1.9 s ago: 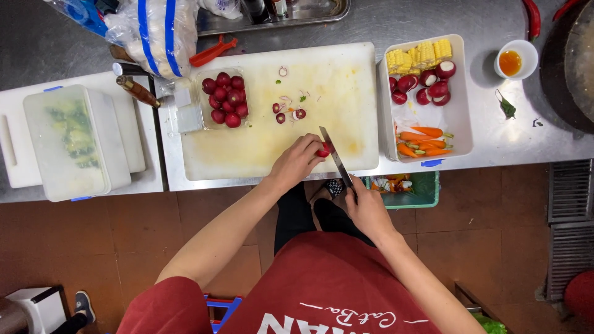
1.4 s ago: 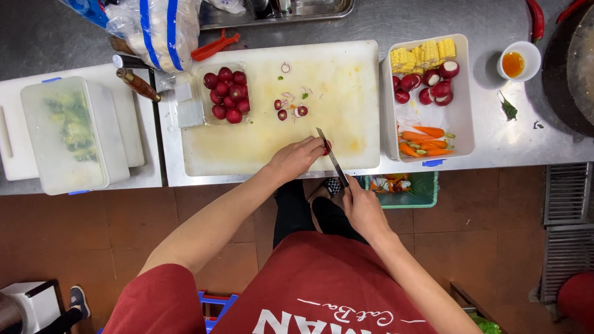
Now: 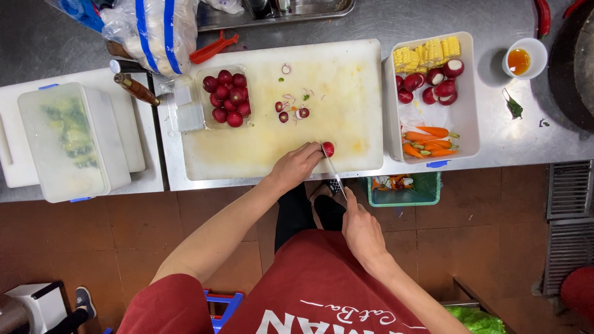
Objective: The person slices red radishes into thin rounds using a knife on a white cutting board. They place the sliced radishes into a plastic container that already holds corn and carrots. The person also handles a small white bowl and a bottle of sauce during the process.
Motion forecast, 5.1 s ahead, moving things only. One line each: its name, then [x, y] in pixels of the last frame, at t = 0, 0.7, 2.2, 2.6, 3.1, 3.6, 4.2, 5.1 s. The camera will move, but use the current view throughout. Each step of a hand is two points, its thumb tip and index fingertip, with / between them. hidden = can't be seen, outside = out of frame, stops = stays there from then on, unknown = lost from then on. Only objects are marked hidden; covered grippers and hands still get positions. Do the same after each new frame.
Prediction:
dark-handled kitchen knife: [335, 174] [354, 157] [341, 170] [340, 170] [337, 174] [337, 179] [332, 169] [360, 163]
left hand: [319, 155]/[317, 160] [324, 155]/[330, 144] [324, 160]/[324, 164] [325, 160]/[325, 163] [323, 161]/[323, 163] [323, 161]/[322, 164] [323, 160]/[323, 163] [336, 157]/[334, 140]
right hand: [350, 215]/[347, 192] [360, 192]/[363, 176] [352, 202]/[348, 187] [353, 203]/[349, 186] [351, 214]/[347, 191] [349, 220]/[347, 195] [345, 209]/[343, 186] [373, 199]/[371, 176]

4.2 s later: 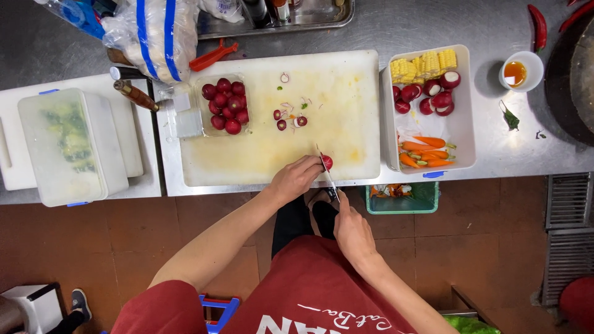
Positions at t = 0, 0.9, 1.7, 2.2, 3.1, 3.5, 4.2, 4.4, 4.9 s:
dark-handled kitchen knife: [329, 177] [357, 171] [364, 174] [351, 154] [349, 160] [343, 160] [346, 164] [349, 162] [351, 163]
red radish: [326, 162] [326, 155] [428, 91] stops
left hand: [320, 169]/[320, 171] [333, 166]/[331, 149] [415, 104]/[423, 87] [346, 165]/[355, 138] [272, 141]/[276, 131] [218, 121]/[217, 111] [206, 99]/[210, 82] [201, 99]/[205, 87] [260, 135]/[268, 110]
right hand: [342, 218]/[339, 195] [370, 208]/[368, 186] [372, 211]/[371, 186] [364, 184]/[374, 144] [359, 193]/[360, 178] [353, 201]/[356, 181] [349, 200]/[354, 182] [352, 198]/[357, 181] [354, 195]/[357, 180]

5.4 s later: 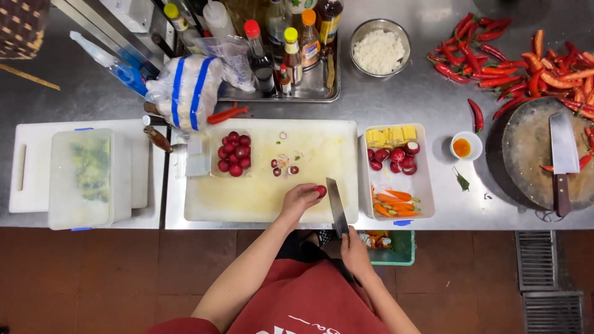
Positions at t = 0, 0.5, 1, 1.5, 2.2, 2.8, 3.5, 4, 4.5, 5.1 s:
dark-handled kitchen knife: [338, 210] [338, 206] [332, 193] [331, 196] [329, 199] [312, 195] [324, 205] [346, 199] [329, 196] [332, 205]
radish end slice: hidden hidden hidden hidden hidden [299, 177] [300, 176] [286, 170] stops
left hand: [320, 193]/[318, 187] [324, 202]/[319, 193] [326, 203]/[320, 191] [326, 203]/[320, 192] [325, 203]/[319, 191] [291, 209]/[299, 182] [297, 206]/[302, 182] [323, 203]/[326, 192] [319, 199]/[318, 201] [319, 199]/[316, 201]
right hand: [344, 235]/[343, 233] [343, 234]/[341, 229] [339, 222]/[337, 218] [339, 225]/[337, 223] [337, 230]/[337, 219] [327, 221]/[319, 200] [338, 235]/[333, 212] [350, 224]/[352, 216] [341, 222]/[339, 217] [348, 230]/[346, 225]

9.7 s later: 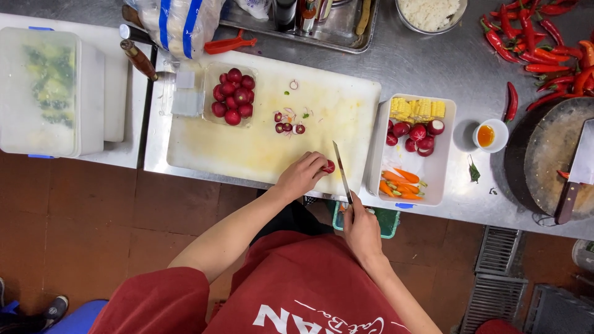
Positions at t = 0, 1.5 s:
dark-handled kitchen knife: [343, 174] [337, 188]
right hand: [350, 210]/[351, 194] [344, 223]/[343, 204]

